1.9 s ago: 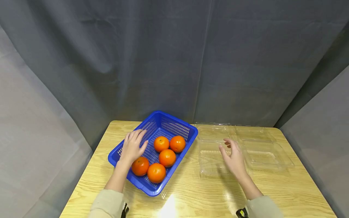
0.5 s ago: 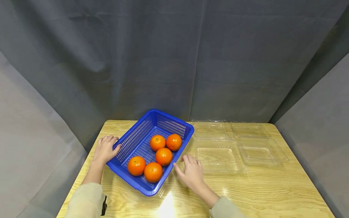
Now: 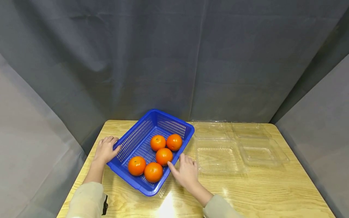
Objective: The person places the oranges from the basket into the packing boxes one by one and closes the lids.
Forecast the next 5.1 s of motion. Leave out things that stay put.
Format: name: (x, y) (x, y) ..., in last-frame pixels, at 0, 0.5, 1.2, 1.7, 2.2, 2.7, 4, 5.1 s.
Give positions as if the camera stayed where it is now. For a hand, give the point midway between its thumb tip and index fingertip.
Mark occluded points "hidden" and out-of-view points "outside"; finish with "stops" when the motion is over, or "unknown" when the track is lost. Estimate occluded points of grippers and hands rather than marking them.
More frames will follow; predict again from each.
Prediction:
left hand: (127, 142) (127, 142) (124, 145) (123, 147) (122, 150) (121, 152) stops
right hand: (179, 161) (179, 160) (180, 156) (180, 154) (180, 150) (181, 146) (180, 142) (183, 143)

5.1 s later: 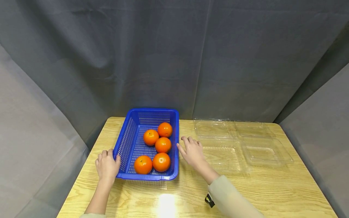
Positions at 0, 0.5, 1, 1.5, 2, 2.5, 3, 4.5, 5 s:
clear plastic clamshell box: (219, 148) (219, 148) (219, 148) (219, 148) (218, 148) (216, 149) (212, 153) (208, 157) (209, 157)
left hand: (122, 152) (138, 146) (184, 150) (203, 156) (204, 159) (201, 161) (198, 164) (193, 171) (199, 168)
right hand: (184, 140) (208, 140) (233, 145) (249, 155) (251, 159) (248, 163) (246, 167) (238, 165) (238, 166)

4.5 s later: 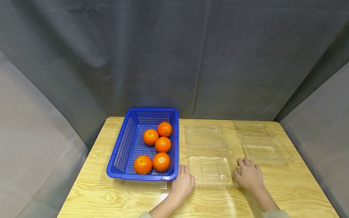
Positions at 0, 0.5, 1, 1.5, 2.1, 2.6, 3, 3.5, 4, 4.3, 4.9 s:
orange: (143, 165) (143, 165) (143, 165) (143, 165) (143, 165) (143, 165) (143, 165) (145, 163) (145, 163) (145, 162) (145, 157)
left hand: (194, 171) (200, 168) (203, 171) (192, 160) (174, 151) (161, 153) (154, 155) (154, 159) (154, 160) (154, 159) (155, 154)

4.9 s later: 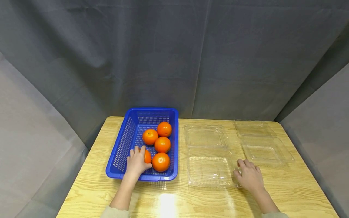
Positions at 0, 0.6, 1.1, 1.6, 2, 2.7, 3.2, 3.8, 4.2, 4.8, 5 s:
orange: (144, 157) (149, 150) (163, 147) (182, 149) (198, 154) (212, 160) (218, 161) (224, 163) stops
left hand: (155, 154) (160, 147) (173, 145) (191, 148) (206, 155) (221, 161) (227, 163) (232, 164) stops

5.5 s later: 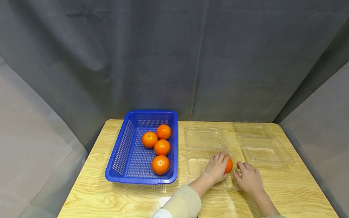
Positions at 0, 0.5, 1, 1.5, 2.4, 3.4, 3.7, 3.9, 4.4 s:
left hand: (232, 163) (231, 162) (232, 163) (231, 161) (183, 151) (171, 160) stops

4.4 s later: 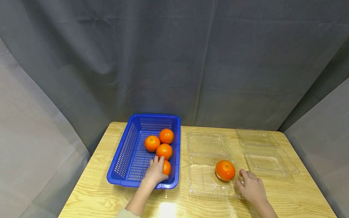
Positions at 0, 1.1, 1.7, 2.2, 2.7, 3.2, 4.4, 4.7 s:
orange: (163, 168) (164, 166) (165, 160) (176, 156) (187, 159) (197, 164) (207, 175) (210, 177)
left hand: (171, 166) (172, 163) (173, 157) (183, 156) (194, 159) (204, 164) (214, 175) (217, 176)

